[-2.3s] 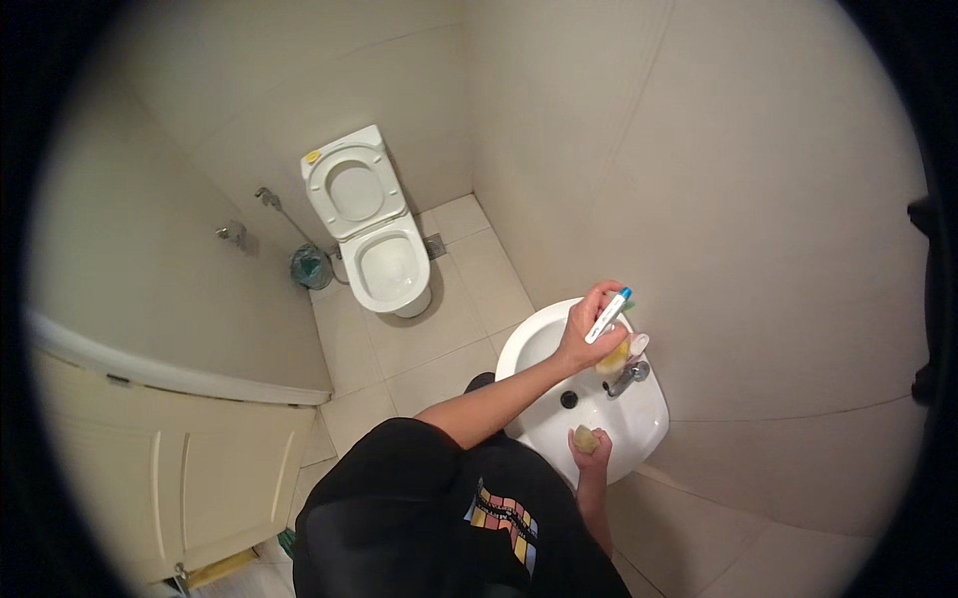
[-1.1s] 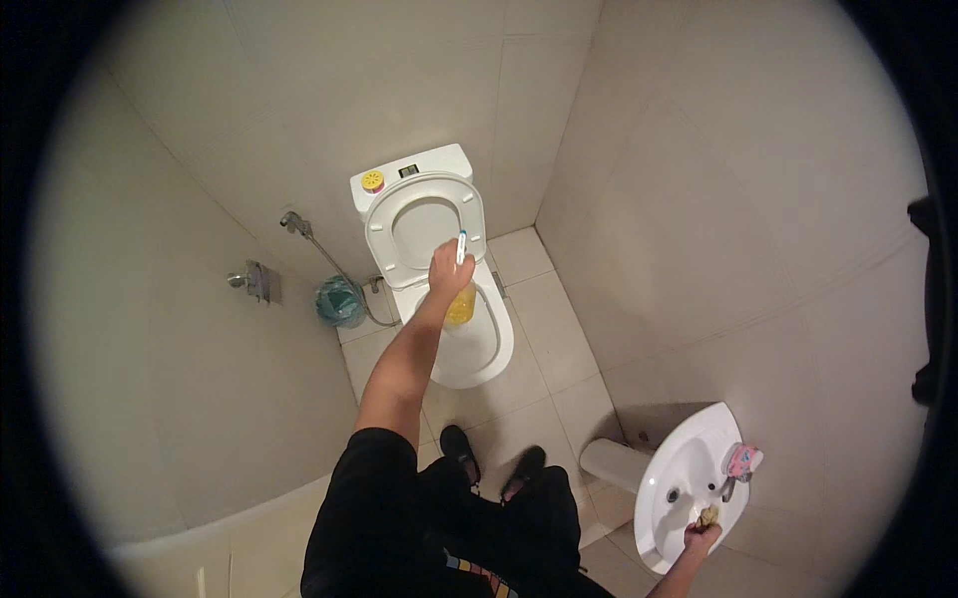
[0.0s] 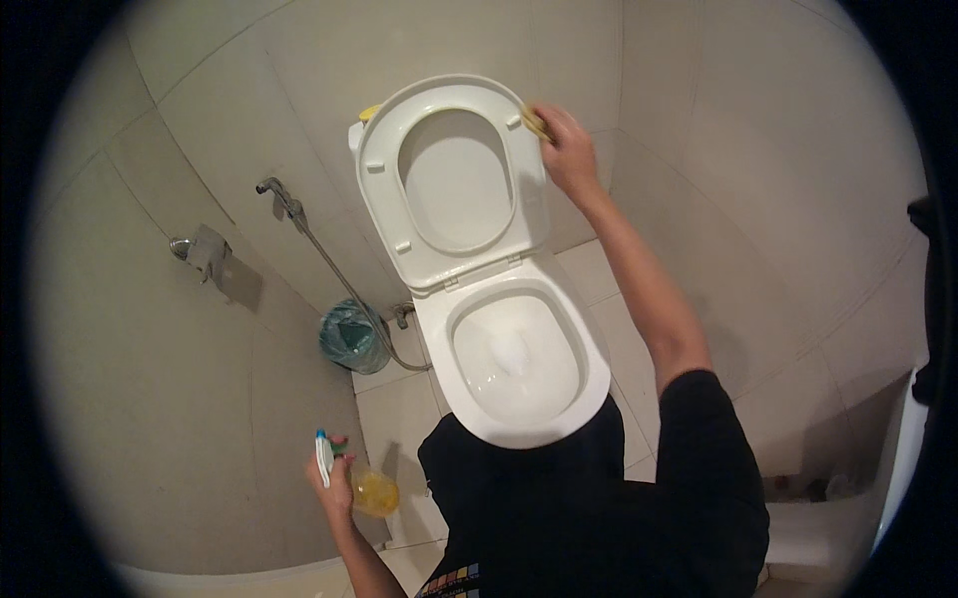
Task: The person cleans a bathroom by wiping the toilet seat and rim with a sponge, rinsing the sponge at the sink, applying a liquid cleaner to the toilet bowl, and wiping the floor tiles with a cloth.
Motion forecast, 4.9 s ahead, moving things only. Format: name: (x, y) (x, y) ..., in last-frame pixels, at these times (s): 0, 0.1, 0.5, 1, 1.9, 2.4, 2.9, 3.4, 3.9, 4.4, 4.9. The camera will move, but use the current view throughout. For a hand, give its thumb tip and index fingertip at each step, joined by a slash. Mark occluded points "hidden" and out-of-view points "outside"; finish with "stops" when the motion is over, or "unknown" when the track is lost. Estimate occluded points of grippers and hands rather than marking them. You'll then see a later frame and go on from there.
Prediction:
spray bottle with yellow liquid: (364, 486) (371, 491) (389, 454) (403, 420) (390, 443) (390, 443) (399, 437) (389, 454) (393, 447) (388, 470) (390, 461)
yellow cleaning cloth: (534, 124) (484, 101) (516, 169) (519, 119) (513, 138) (508, 130) (530, 189) (523, 106) (505, 259) (482, 261) (403, 197)
left hand: (341, 459)/(337, 441) (344, 467)/(341, 451) (365, 434)/(362, 416) (385, 402)/(382, 384) (372, 424)/(367, 406) (372, 424)/(367, 408) (386, 417)/(381, 400) (372, 436)/(365, 419) (376, 428)/(371, 413) (370, 453)/(364, 438) (372, 441)/(366, 426)
right hand: (548, 138)/(539, 114) (505, 114)/(489, 93) (520, 180)/(510, 153) (517, 133)/(509, 112) (521, 133)/(525, 128) (514, 119)/(522, 114) (528, 212)/(515, 192) (508, 152)/(492, 111) (489, 278)/(497, 249) (478, 284)/(465, 268) (393, 235)/(386, 201)

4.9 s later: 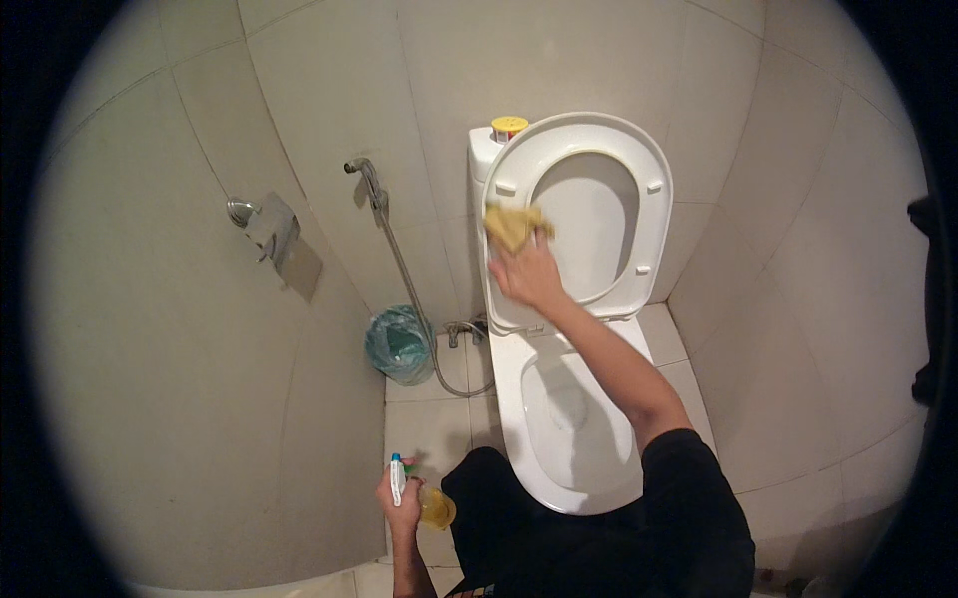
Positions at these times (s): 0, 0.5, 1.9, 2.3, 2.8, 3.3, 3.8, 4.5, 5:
spray bottle with yellow liquid: (430, 502) (425, 506) (425, 508) (426, 508) (430, 503) (425, 506) (462, 481) (453, 467) (435, 501)
yellow cleaning cloth: (515, 226) (519, 250) (538, 287) (506, 264) (522, 188) (564, 325) (501, 358) (511, 402) (521, 350)
left hand: (414, 479)/(410, 461) (408, 485)/(404, 468) (410, 489)/(405, 472) (412, 491)/(409, 472) (415, 483)/(410, 461) (410, 485)/(408, 466) (459, 457)/(461, 435) (451, 436)/(450, 422) (427, 481)/(430, 462)
right hand: (492, 264)/(494, 225) (510, 292)/(510, 255) (522, 312)/(522, 297) (491, 291)/(492, 270) (505, 226)/(509, 200) (566, 340)/(556, 328) (509, 363)/(501, 355) (490, 439)/(508, 398) (485, 364)/(496, 333)

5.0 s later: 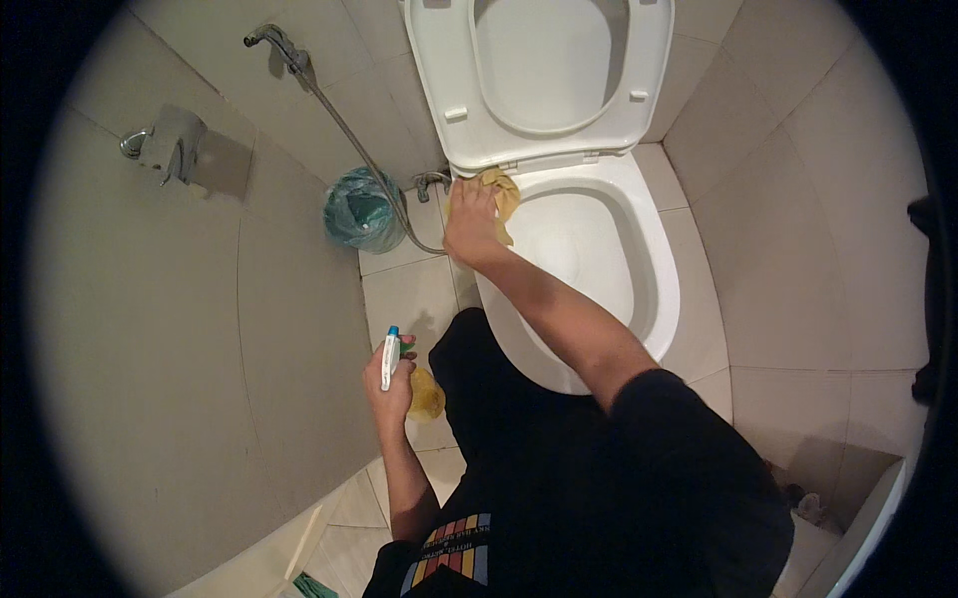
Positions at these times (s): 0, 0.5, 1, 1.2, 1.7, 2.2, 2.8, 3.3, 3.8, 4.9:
spray bottle with yellow liquid: (419, 389) (430, 394) (433, 390) (428, 389) (422, 394) (419, 393) (402, 397) (411, 402) (416, 406) (423, 399)
yellow cleaning cloth: (495, 196) (610, 385) (624, 171) (591, 176) (595, 177) (449, 222) (564, 175) (571, 342) (548, 337) (640, 335)
left hand: (405, 367)/(407, 343) (419, 369)/(421, 346) (422, 365)/(427, 344) (415, 368)/(417, 345) (409, 371)/(412, 350) (407, 369)/(409, 348) (387, 376)/(388, 354) (397, 383)/(400, 359) (405, 385)/(404, 360) (411, 383)/(411, 356)
right hand: (455, 217)/(463, 179) (626, 381)/(620, 347) (599, 196)/(630, 167) (583, 192)/(604, 153) (565, 178)/(590, 160) (459, 202)/(463, 181) (564, 168)/(580, 189) (566, 330)/(560, 307) (538, 337)/(524, 340) (631, 331)/(629, 324)

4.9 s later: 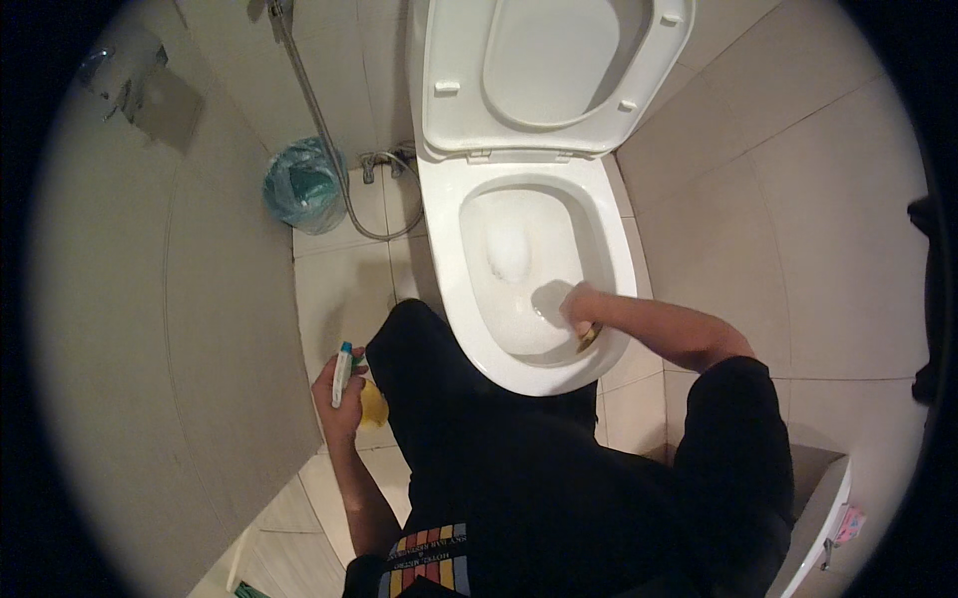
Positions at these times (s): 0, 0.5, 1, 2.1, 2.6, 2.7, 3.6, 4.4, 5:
spray bottle with yellow liquid: (370, 399) (370, 405) (372, 379) (374, 385) (362, 386) (364, 384) (357, 368) (364, 366) (344, 418)
yellow cleaning cloth: (587, 336) (597, 266) (472, 294) (526, 350) (581, 337) (566, 354) (485, 206) (569, 171) (557, 342)
left hand: (357, 382)/(355, 350) (360, 387)/(359, 357) (360, 359)/(359, 329) (363, 366)/(364, 337) (352, 369)/(350, 341) (355, 367)/(354, 339) (348, 344)/(351, 319) (357, 341)/(360, 317) (333, 396)/(319, 364)
right hand: (579, 332)/(576, 324) (576, 284)/(576, 279) (450, 280)/(444, 280) (519, 332)/(516, 328) (572, 332)/(571, 325) (556, 363)/(555, 360) (500, 192)/(492, 189) (555, 185)/(563, 167) (554, 373)/(551, 349)

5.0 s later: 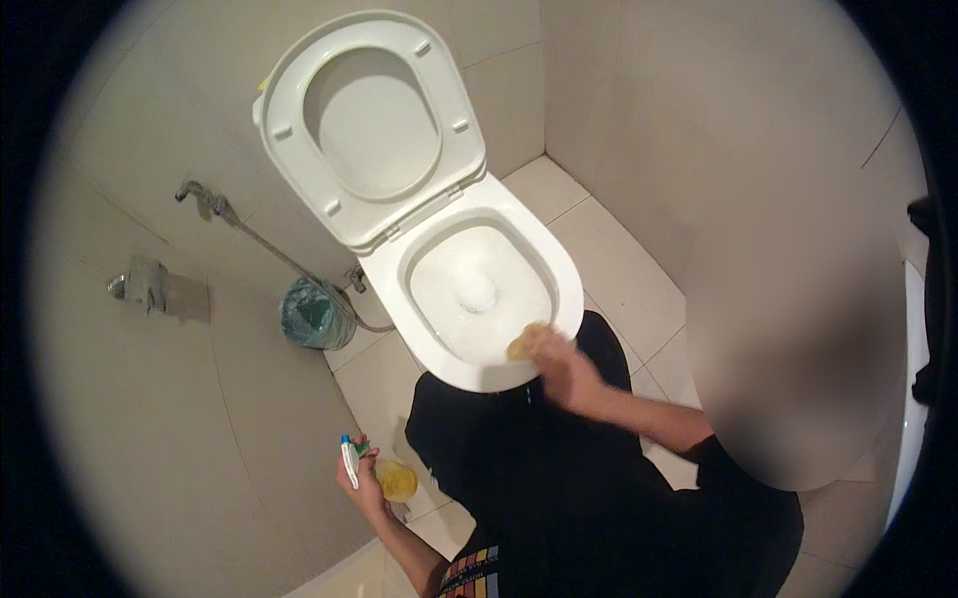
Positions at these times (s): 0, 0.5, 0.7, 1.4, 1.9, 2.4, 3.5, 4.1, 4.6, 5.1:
spray bottle with yellow liquid: (388, 475) (343, 451) (365, 509) hidden hidden hidden hidden hidden hidden hidden
yellow cleaning cloth: (525, 342) (685, 317) (751, 304) hidden hidden (869, 468) (887, 449) (862, 476) (887, 433) (888, 436)
left hand: (369, 459)/(353, 438) (322, 407)/(312, 363) (354, 424)/(321, 327) unknown
right hand: (541, 370)/(520, 350) (605, 336)/(600, 329) (761, 306)/(760, 311) unknown

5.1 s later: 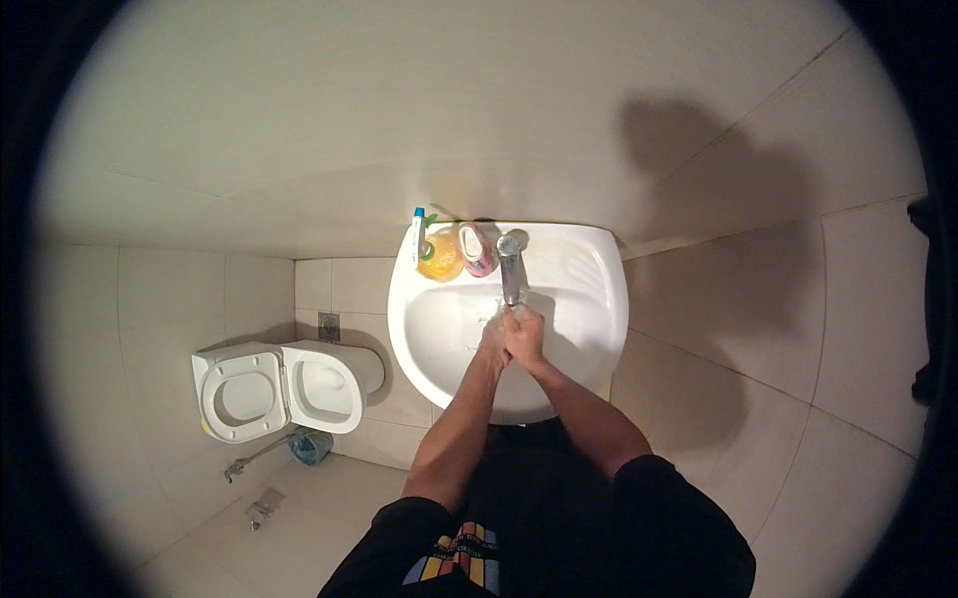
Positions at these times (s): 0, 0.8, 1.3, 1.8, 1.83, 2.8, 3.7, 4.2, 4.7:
yellow cleaning cloth: (506, 320) (508, 321) (521, 318) (513, 319) (514, 318) (520, 323) (539, 314) (539, 319) (566, 343)
left hand: (511, 312)/(520, 315) (513, 329)/(506, 305) (523, 320)/(517, 309) (500, 302)/(518, 300) (500, 302)/(516, 299) (514, 301)/(513, 299) (533, 296)/(541, 294) (523, 304)/(531, 304) (499, 323)/(483, 310)
right hand: (501, 310)/(510, 318) (512, 328)/(517, 328) (532, 298)/(509, 303) (522, 291)/(523, 290) (522, 291)/(523, 290) (514, 261)/(499, 236) (531, 309)/(529, 295) (555, 290)/(548, 304) (568, 361)/(560, 344)

